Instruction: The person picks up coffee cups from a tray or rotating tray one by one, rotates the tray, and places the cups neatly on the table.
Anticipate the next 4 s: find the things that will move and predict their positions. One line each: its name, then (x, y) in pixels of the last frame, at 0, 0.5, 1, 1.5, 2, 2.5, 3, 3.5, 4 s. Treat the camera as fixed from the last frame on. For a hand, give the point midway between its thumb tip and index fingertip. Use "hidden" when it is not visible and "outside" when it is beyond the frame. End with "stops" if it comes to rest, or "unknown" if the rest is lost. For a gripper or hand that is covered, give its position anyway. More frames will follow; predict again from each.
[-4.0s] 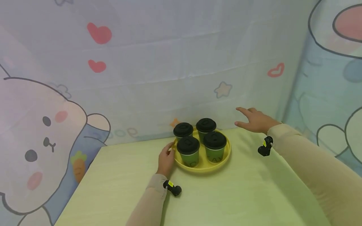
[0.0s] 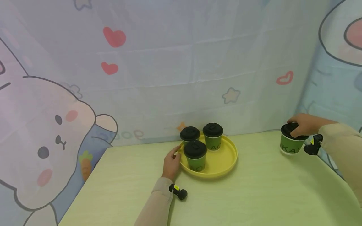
right hand: (282, 127) (284, 130) (285, 130) (286, 127) (260, 116) (234, 131) (232, 140) (231, 142) (230, 143)

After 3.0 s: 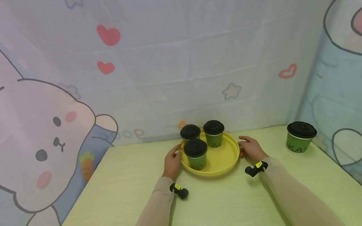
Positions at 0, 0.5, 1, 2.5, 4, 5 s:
left hand: (179, 145) (179, 145) (175, 140) (228, 163) (210, 171) (225, 165)

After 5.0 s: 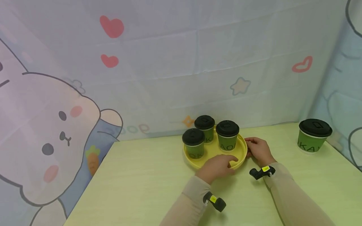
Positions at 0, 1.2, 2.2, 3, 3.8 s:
left hand: (232, 163) (219, 168) (174, 134) (183, 143) (183, 143)
right hand: (239, 139) (240, 138) (239, 138) (239, 138) (221, 118)

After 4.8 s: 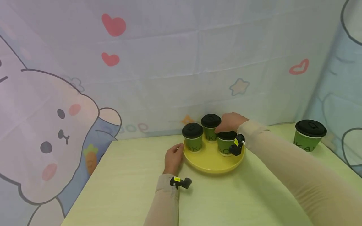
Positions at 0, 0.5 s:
green coffee cup with black lid: (227, 141) (235, 132)
right hand: (215, 128) (225, 123)

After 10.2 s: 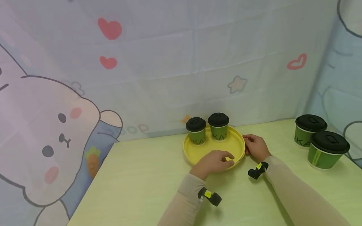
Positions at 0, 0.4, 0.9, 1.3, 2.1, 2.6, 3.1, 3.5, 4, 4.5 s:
green coffee cup with black lid: (219, 126) (219, 126) (223, 128) (225, 129) (225, 129) (226, 130) (229, 133) stops
green coffee cup with black lid: (196, 131) (196, 131) (200, 128) (202, 127) (202, 127) (204, 126) (209, 125) stops
left hand: (229, 158) (227, 161) (220, 163) (216, 163) (233, 155) (230, 160) (222, 162) (218, 162) (187, 132) (183, 142)

